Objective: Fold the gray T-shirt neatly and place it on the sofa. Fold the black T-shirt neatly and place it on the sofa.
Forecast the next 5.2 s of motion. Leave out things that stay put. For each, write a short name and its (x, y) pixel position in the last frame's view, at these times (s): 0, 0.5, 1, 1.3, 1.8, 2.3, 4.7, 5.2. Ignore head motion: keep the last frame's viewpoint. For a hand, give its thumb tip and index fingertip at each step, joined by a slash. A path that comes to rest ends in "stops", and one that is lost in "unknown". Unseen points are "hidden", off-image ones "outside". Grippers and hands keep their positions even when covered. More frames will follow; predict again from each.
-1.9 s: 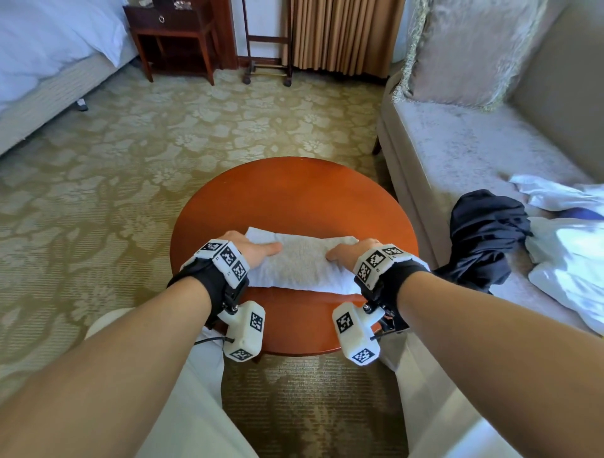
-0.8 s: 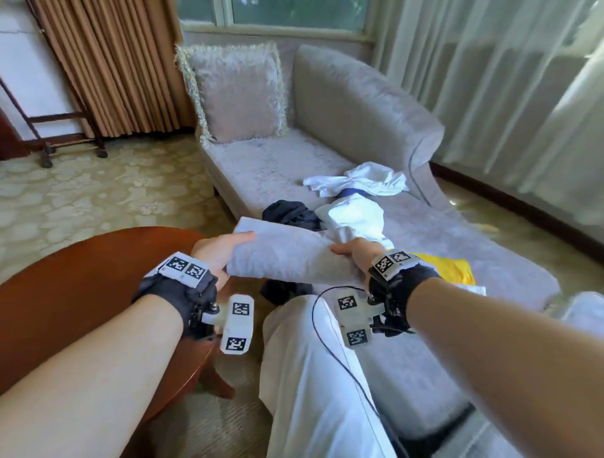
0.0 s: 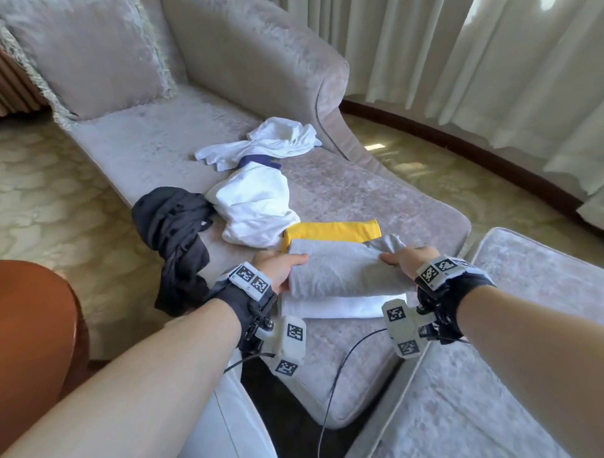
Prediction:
gray T-shirt: (343, 269) (328, 276) (328, 276) (328, 276) hidden hidden hidden hidden
black T-shirt: (176, 241) (176, 241) (176, 241) (176, 241) (176, 241) (162, 238) outside outside
left hand: (313, 261)/(304, 261) (319, 258)/(308, 229) (326, 272)/(323, 251) (260, 219)/(262, 229) (183, 249)/(181, 249) (164, 246)/(159, 237) outside outside
right hand: (380, 253)/(397, 263) (353, 251)/(376, 227) (327, 263)/(344, 245) (298, 236)/(322, 217) (197, 239)/(205, 240) (148, 233)/(168, 238) outside outside

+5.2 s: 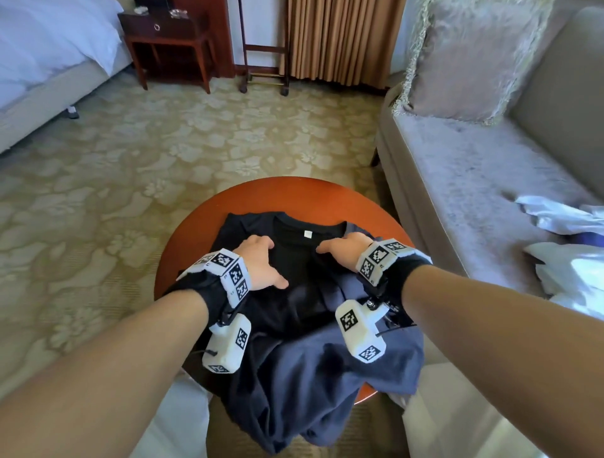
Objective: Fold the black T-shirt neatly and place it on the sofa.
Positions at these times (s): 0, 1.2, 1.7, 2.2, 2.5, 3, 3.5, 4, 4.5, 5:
black T-shirt: (300, 321) (282, 308) (284, 307) (286, 307) (290, 306) (303, 298) (312, 302) (288, 302) stops
left hand: (287, 281)/(271, 243) (249, 324)/(219, 331) unknown
right hand: (315, 246)/(334, 248) (386, 344)/(379, 320) unknown

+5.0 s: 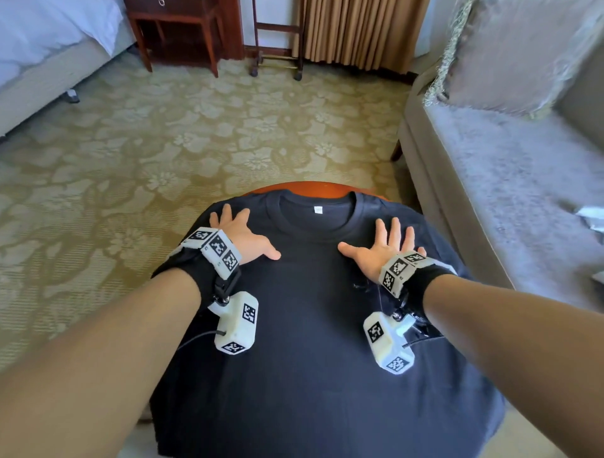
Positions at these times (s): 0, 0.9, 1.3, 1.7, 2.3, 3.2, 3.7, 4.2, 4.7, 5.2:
black T-shirt: (311, 321) (311, 321) (304, 303) (295, 283) (289, 272) (318, 324) (308, 326) (313, 321) (322, 316) (323, 319)
left hand: (275, 254)/(244, 208) (306, 208)/(281, 187) (451, 268)/(441, 252) (462, 315)/(456, 276) (454, 262)/(451, 249) (427, 222)/(417, 230) (368, 248)/(363, 244) (410, 225)/(368, 203) (408, 199)/(404, 206) (418, 197)/(411, 194)
right hand: (341, 244)/(381, 220) (396, 220)/(423, 210) (472, 282)/(459, 292) (477, 289)/(467, 294) (484, 265)/(477, 265) (417, 271)/(425, 218) (426, 313)/(442, 267) (446, 258)/(450, 259) (445, 256)/(445, 263) (435, 265)/(442, 271)

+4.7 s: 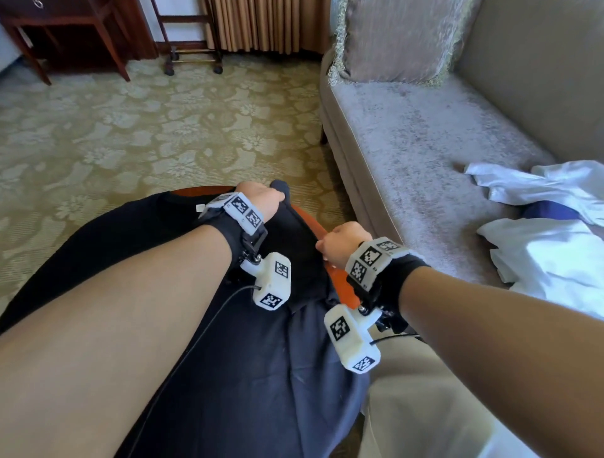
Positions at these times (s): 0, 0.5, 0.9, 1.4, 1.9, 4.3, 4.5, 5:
black T-shirt: (241, 321) (240, 324) (243, 338) (232, 340) (232, 340) (220, 342) (218, 351) (201, 363)
left hand: (280, 191)/(277, 198) (287, 188)/(280, 185) (293, 230)/(291, 218) (291, 250)/(300, 207) (102, 261)/(90, 265) (77, 321)/(72, 305) (79, 332)/(58, 298) (26, 350)/(23, 320)
right hand: (320, 243)/(323, 250) (299, 257)/(315, 259) (316, 257)/(329, 234) (296, 267)/(317, 227) (160, 273)/(211, 229) (135, 258)/(145, 260) (118, 266)/(143, 237) (79, 316)/(112, 261)

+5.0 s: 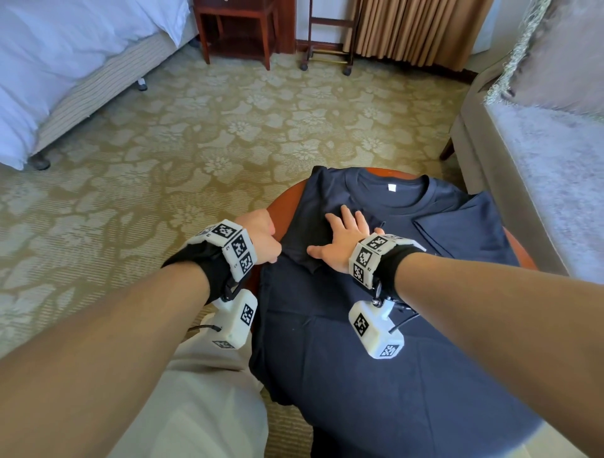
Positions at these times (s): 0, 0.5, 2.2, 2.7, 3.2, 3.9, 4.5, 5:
black T-shirt: (382, 316) (379, 309) hidden hidden (373, 326) (373, 327) (365, 317) (365, 317)
left hand: (274, 258)/(269, 236) (330, 229)/(322, 201) unknown
right hand: (309, 246)/(328, 212) (413, 226)/(437, 203) unknown

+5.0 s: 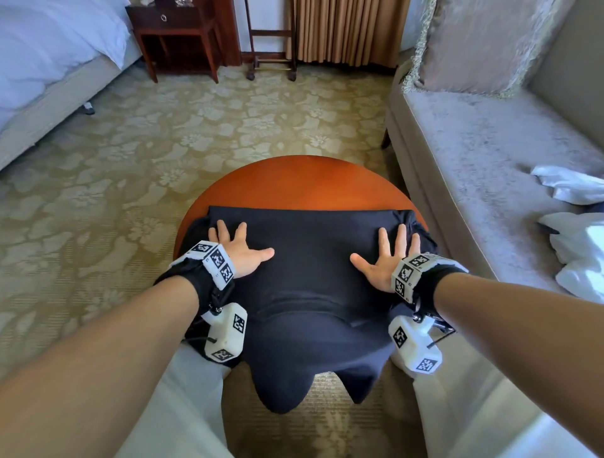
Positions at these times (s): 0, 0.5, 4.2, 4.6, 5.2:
black T-shirt: (310, 288) (310, 288) (314, 246) (314, 256) (315, 251)
left hand: (271, 249)/(241, 222) (259, 212)/(238, 198) unknown
right hand: (350, 255)/(382, 230) (342, 226)/(370, 203) (434, 207)/(431, 211) unknown

